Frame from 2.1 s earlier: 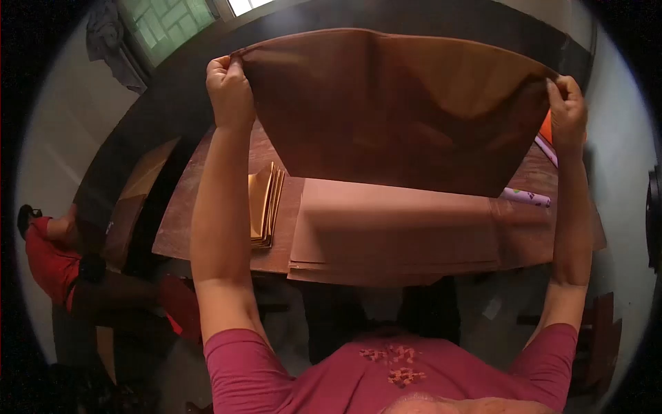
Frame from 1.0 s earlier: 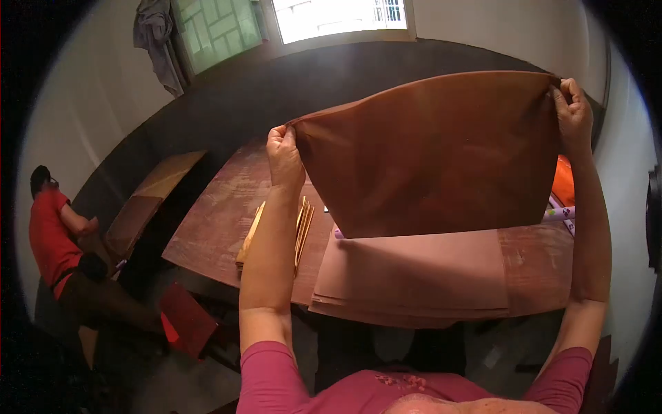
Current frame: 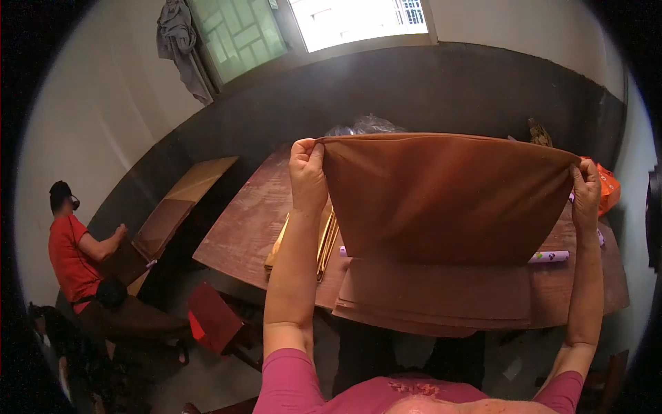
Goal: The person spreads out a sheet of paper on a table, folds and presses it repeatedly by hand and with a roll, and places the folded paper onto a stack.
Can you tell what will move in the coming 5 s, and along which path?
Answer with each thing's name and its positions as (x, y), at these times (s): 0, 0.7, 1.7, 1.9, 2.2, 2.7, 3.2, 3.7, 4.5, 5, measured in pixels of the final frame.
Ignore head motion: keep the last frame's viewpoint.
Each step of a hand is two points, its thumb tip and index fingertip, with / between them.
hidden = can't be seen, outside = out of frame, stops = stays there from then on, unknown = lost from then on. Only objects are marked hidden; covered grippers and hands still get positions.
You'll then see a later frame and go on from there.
large gold paper sheet: (445, 197) (454, 200) (423, 198) (419, 202) (411, 203) (431, 178) (445, 229) (443, 267) (449, 265) (443, 259)
left hand: (317, 142)/(319, 141) (303, 139)/(306, 135) (314, 135)/(315, 135) (310, 136)/(312, 135) (302, 134)/(304, 133) (338, 117)/(339, 112) (334, 221)/(336, 219) (336, 277)/(338, 275) (342, 273)/(344, 271) (345, 268)/(345, 269)
right hand: (574, 164)/(573, 171) (559, 164)/(566, 157) (550, 180)/(557, 167) (545, 180)/(551, 167) (544, 174)/(549, 161) (538, 131)/(542, 123) (528, 252)/(536, 237) (511, 305)/(516, 291) (511, 309)/(513, 296) (510, 293)/(514, 278)

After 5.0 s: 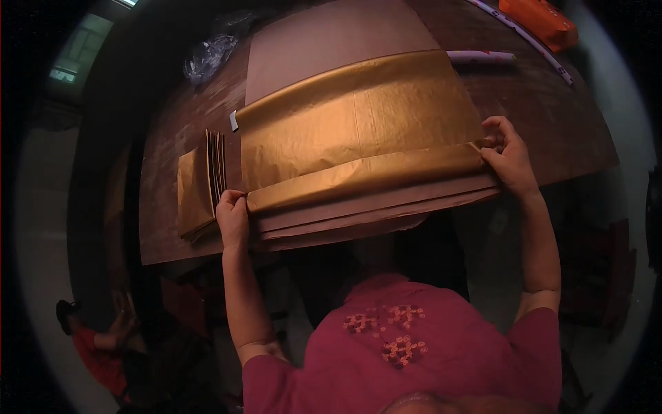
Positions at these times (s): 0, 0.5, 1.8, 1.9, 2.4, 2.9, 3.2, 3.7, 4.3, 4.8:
large gold paper sheet: (357, 126) (368, 130) (372, 123) (374, 124) (353, 129) (346, 133) (344, 137) (367, 121) (389, 120) (357, 116)
thicker purple patterned roll: (480, 56) (480, 56) (480, 56) (480, 56) (480, 56) (480, 56) (480, 56) (480, 56) (480, 56) (462, 58)
left hand: (242, 194)/(244, 195) (243, 196)/(243, 195) (245, 197)/(242, 189) (242, 196)/(237, 185) (408, 188)/(407, 153) (363, 176)/(353, 144) (291, 189)/(278, 166) (291, 190)/(275, 166) (442, 183)/(457, 157) (441, 183)/(455, 154)
right hand: (484, 151)/(482, 128) (484, 149)/(483, 127) (484, 158)/(487, 128) (485, 159)/(487, 130) (482, 156)/(483, 126) (484, 160)/(484, 127) (484, 160)/(484, 127) (484, 158)/(485, 130) (500, 147)/(503, 121) (468, 62)/(462, 48)

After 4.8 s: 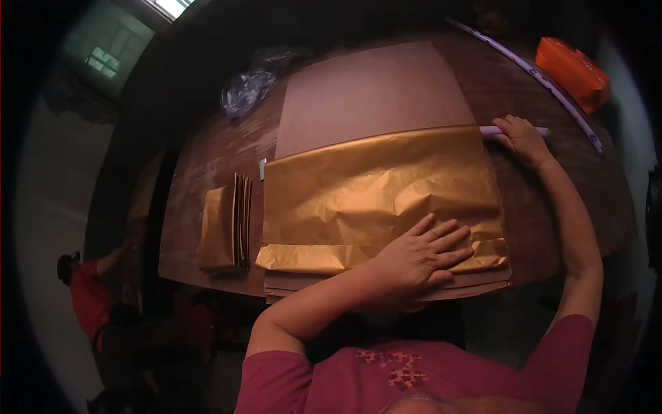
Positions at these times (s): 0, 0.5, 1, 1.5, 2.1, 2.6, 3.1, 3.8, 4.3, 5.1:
large gold paper sheet: (381, 199) (377, 203) (394, 210) (391, 216) (373, 214) (381, 211) (381, 215) (359, 214) (342, 212) (357, 208)
thicker purple patterned roll: (494, 131) (496, 132) (552, 179) (633, 206) (480, 213) (440, 233) (523, 222) (516, 200) (463, 206) (418, 234)
left hand: (451, 276)/(470, 248) (450, 275)/(469, 248) (450, 275)/(470, 249) (452, 276)/(470, 249) (432, 244)/(447, 203) (440, 243)/(437, 187) (442, 268)/(446, 207) (428, 250)/(429, 197) (427, 251)/(425, 192) (435, 237)/(437, 209)
right hand: (500, 138)/(496, 121) (502, 135)/(497, 123) (609, 220)/(610, 202) unknown

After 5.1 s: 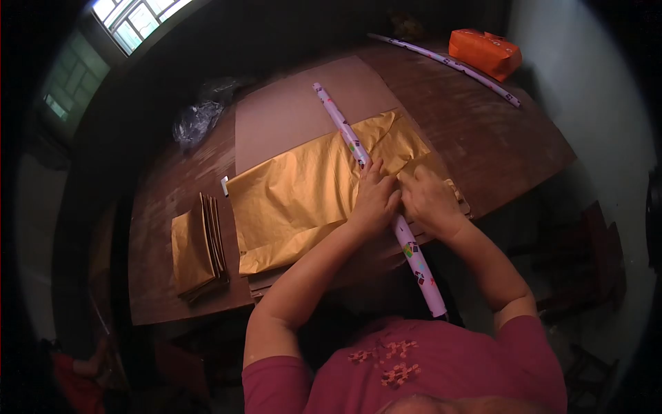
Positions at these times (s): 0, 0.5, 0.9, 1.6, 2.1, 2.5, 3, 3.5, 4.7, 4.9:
large gold paper sheet: (326, 188) (329, 193) (346, 184) (351, 185) (354, 186) (366, 184) (351, 193) stops
thicker purple patterned roll: (383, 197) (382, 198) (330, 217) (270, 241) (256, 242) (286, 208) (323, 214) (263, 262) (467, 151) (475, 134)
left hand: (398, 194)/(393, 172) (394, 184)/(383, 162) (332, 212)/(334, 181) (271, 236)/(269, 210) (253, 224)/(247, 196) (279, 169)/(265, 129) (328, 245)/(342, 219) (272, 291)/(277, 271) (444, 200)/(431, 167) (421, 220)/(405, 187)
right hand: (404, 202)/(407, 187) (397, 188)/(392, 162) (400, 182)/(398, 158) unknown

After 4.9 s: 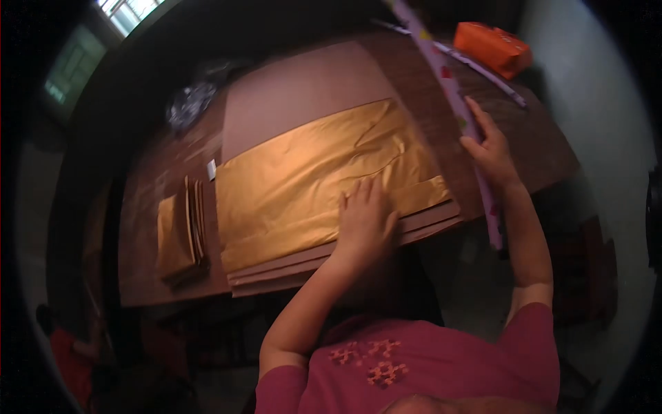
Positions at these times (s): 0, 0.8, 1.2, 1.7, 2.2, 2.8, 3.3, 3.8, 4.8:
large gold paper sheet: (326, 184) (342, 178) (341, 179) (344, 175) (351, 190) (328, 194) (319, 186) (323, 203) (298, 189)
thicker purple patterned roll: (464, 119) (473, 99) stops
left hand: (394, 211)/(377, 174) (401, 215)/(387, 188) (403, 214)/(389, 187) (404, 221)/(395, 199) (406, 238)/(409, 231) (410, 250)/(410, 236) (386, 247)/(389, 231) (286, 283)/(297, 268) (244, 292)/(255, 278)
right hand: (468, 138)/(470, 99) (425, 126)/(414, 115) (387, 103)/(382, 93) (388, 103)/(384, 100) (387, 101)/(383, 97) (384, 104)/(386, 105) (407, 103)/(406, 106) (460, 198)/(459, 202) (411, 199)/(388, 195)

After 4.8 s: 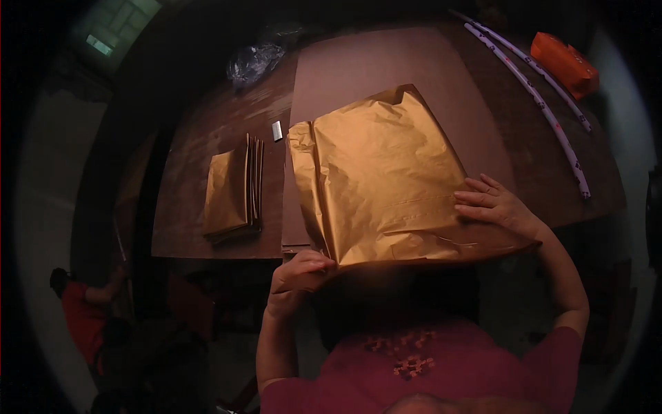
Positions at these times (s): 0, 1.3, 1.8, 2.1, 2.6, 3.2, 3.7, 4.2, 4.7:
large gold paper sheet: (383, 186) (386, 233) (382, 227) (391, 238) (380, 216) (358, 168) (366, 168) (368, 172) (372, 172)
left hand: (309, 280)/(323, 267) (319, 267)/(335, 250) (315, 266)/(332, 250) (318, 267)/(336, 250) (314, 256)/(324, 245) (308, 215)/(312, 227) (301, 209)/(310, 215) (300, 214)/(305, 223) (299, 214)/(305, 221)
right hand: (480, 218)/(460, 210) (481, 231)/(457, 229) (483, 236)/(455, 220) (484, 243)/(461, 229) (469, 203)/(457, 200) (445, 149)/(442, 156) (445, 156)/(447, 160) (445, 162)/(449, 170) (446, 166)/(451, 175)

